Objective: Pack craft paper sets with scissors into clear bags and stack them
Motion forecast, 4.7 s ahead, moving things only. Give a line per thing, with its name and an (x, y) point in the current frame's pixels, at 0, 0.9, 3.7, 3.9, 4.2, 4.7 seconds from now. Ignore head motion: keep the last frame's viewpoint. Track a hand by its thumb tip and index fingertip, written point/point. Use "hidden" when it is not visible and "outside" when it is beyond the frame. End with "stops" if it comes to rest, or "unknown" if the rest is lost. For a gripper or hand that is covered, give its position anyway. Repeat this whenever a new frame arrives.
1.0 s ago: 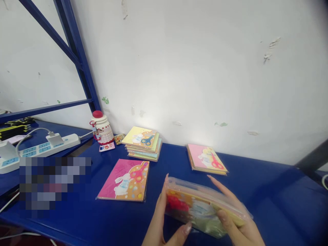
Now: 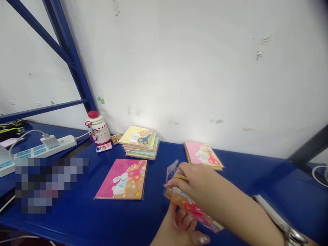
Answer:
bagged yellow craft paper set with red scissors: (192, 204) (177, 193) hidden (168, 217) (132, 189) (122, 180)
left hand: (204, 243)/(181, 188) (176, 208)/(165, 192) unknown

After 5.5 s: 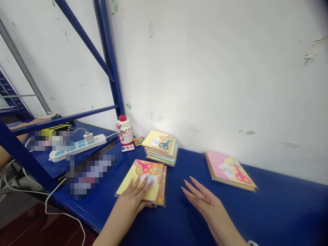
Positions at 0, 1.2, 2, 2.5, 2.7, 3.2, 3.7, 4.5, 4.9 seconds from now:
bagged yellow craft paper set with red scissors: (142, 180) (193, 211) (186, 209) (188, 212) (186, 210) (185, 209) (187, 212) (186, 211) (183, 209)
left hand: (150, 202)/(153, 183) (180, 205)/(190, 193) (185, 203)/(160, 165) (188, 228)/(171, 173) (180, 210)/(174, 180) (176, 197)/(171, 179) (183, 215)/(174, 181) (175, 200)/(174, 182) (155, 206)/(170, 197)
right hand: (192, 195)/(190, 176) (214, 198)/(205, 184) (216, 208)/(207, 202) (205, 231)/(190, 180) (210, 210)/(194, 185) (212, 207)/(195, 194) (192, 188)/(199, 212) (199, 207)/(195, 211) (212, 211)/(192, 198)

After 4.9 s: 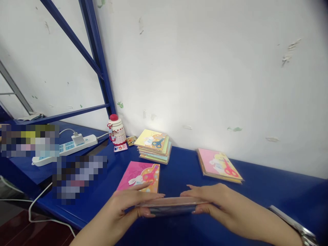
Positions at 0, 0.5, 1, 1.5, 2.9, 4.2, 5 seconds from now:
bagged yellow craft paper set with red scissors: (173, 206) (138, 176) (140, 178) (140, 179) (181, 204) (180, 199) (180, 205)
left hand: (146, 205)/(161, 195) (117, 187)/(126, 179) (127, 186)/(134, 174) (131, 191)/(136, 176) (168, 204)/(166, 184) (173, 184)/(166, 171) (164, 200)/(176, 206)
right hand: (200, 205)/(182, 194) (153, 189)/(144, 180) (146, 202)/(137, 190) (148, 205)/(140, 192) (184, 185)/(174, 177) (190, 192)/(177, 176) (212, 219)/(193, 210)

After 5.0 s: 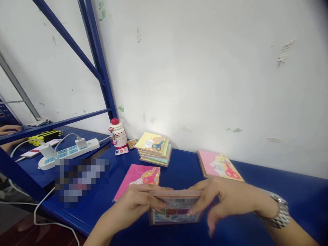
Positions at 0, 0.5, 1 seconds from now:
left hand: (160, 203)/(172, 209) (165, 233)/(172, 190) (163, 208)/(171, 205)
right hand: (207, 221)/(188, 213) (177, 204)/(188, 205) (195, 209)/(197, 216)

